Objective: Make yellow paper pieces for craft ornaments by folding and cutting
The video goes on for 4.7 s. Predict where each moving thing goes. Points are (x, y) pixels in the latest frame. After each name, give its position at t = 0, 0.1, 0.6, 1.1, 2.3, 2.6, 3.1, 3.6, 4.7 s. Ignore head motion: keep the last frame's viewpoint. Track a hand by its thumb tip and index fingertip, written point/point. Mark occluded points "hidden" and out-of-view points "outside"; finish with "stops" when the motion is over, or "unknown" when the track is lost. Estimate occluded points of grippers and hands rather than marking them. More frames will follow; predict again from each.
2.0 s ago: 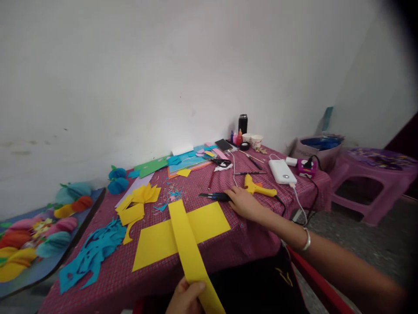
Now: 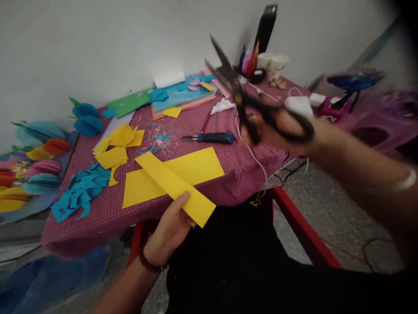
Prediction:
black-handled scissors: hidden (279, 169) (276, 202) (264, 205) (248, 210) (248, 209) (251, 210) (256, 211) (252, 212)
narrow folded yellow paper strip: (175, 188) (179, 178) (188, 165) (188, 176) (181, 177) (181, 177) (183, 180) (182, 182) (178, 189)
left hand: (191, 192)/(193, 190) (194, 182)/(197, 179) (203, 168)/(204, 167) (214, 190)/(210, 183) (213, 191)/(215, 189) (208, 191)/(213, 188) (213, 193)/(214, 191) (215, 195)/(212, 194) (207, 198)/(216, 204)

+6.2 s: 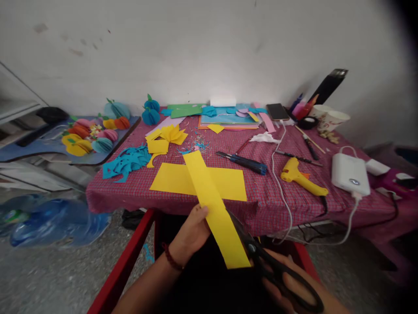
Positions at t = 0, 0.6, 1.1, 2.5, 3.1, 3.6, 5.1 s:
black-handled scissors: (265, 258) (269, 260) (267, 241) (267, 242) (267, 239) (264, 234) (253, 180)
narrow folded yellow paper strip: (214, 208) (217, 212) (225, 208) (238, 232) (242, 239) (240, 239) (213, 121)
left hand: (210, 208)/(217, 203) (213, 197)/(213, 191) (216, 196)/(213, 191) (225, 203)/(227, 210) (234, 218)/(241, 230) (238, 228)/(248, 240) (212, 106)/(211, 104)
right hand: (286, 278)/(253, 264) (294, 276)/(251, 262) (279, 252)/(242, 234) (274, 250)/(244, 234) (277, 250)/(243, 229) (270, 244)/(241, 223) (260, 189)/(258, 173)

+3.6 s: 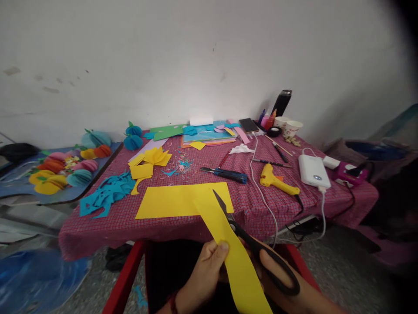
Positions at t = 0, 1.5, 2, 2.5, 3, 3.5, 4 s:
black-handled scissors: (251, 243) (237, 189) (245, 187) (239, 185) (233, 183) (212, 185) (212, 185)
narrow folded yellow paper strip: (234, 255) (194, 142) (198, 144) stops
wide yellow paper strip: (183, 201) (183, 201) (183, 201) (190, 199) (192, 204) (186, 197) (194, 201)
left hand: (228, 243)/(239, 254) (191, 128)/(190, 126) (194, 187)/(200, 178) (192, 201)/(195, 185) (172, 201)/(175, 202) (173, 204)/(181, 203) (191, 224)/(201, 197)
right hand: (256, 253)/(230, 237) (245, 199)/(240, 183) (254, 201)/(249, 182) unknown

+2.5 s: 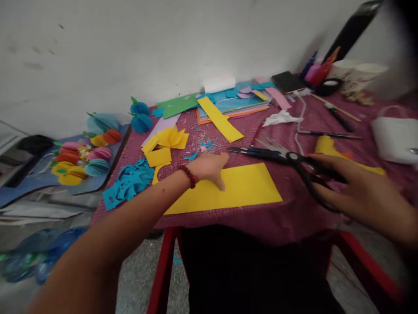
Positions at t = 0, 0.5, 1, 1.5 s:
black-handled scissors: (286, 170) (278, 168) (248, 171) (248, 171)
wide yellow paper strip: (221, 189) (233, 202) (226, 195) (232, 195)
left hand: (223, 190)/(225, 171) (206, 200)/(210, 200) (211, 207)/(217, 201) (232, 224)/(240, 190)

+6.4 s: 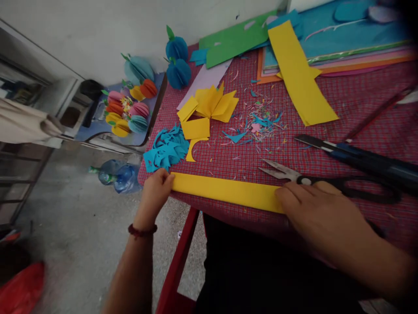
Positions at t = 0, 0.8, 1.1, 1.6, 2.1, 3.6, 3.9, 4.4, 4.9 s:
wide yellow paper strip: (225, 191) (235, 192) (234, 193) (225, 191) (231, 193) (195, 185) (212, 188) (203, 191) outside
left hand: (172, 175)/(169, 183) (187, 178)/(200, 162) (188, 184)/(214, 181) (188, 181)/(206, 164) (188, 178)/(203, 162) (182, 198)/(180, 182) (178, 193)/(183, 181) (164, 192)/(166, 193) unknown
right hand: (296, 201)/(288, 209) (289, 221)/(254, 207) (277, 228)/(271, 228) (243, 214)/(209, 202) (284, 221)/(252, 206) (211, 207)/(195, 194) (207, 204)/(196, 191) (201, 199)/(200, 194) unknown

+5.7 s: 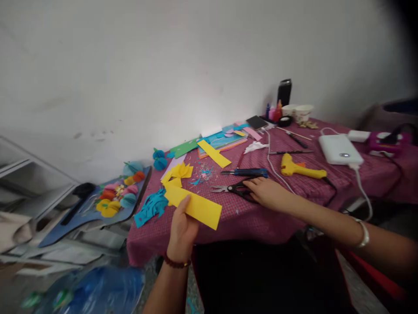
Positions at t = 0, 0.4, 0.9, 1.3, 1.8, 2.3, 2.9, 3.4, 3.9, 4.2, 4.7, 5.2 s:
black-handled scissors: (236, 189) (238, 187) (250, 236) (249, 225) (254, 229) (253, 230) (255, 235) (260, 238) (260, 239) (266, 242) (269, 243) (269, 241)
wide yellow paper strip: (173, 208) (160, 204) (179, 202) (181, 203) (183, 203) (185, 205) (185, 207) (185, 204) (190, 208) (201, 214) (206, 211) (194, 201)
right hand: (248, 192)/(241, 184) (245, 191)/(235, 183) (281, 264)/(238, 237) (270, 238)/(236, 232) (274, 237)/(246, 236) (273, 236)/(244, 232) (283, 241)/(247, 241) (291, 241)/(254, 246) (281, 246)/(253, 250) (285, 242)/(256, 257) (282, 243)/(259, 255) (272, 259)/(254, 239)

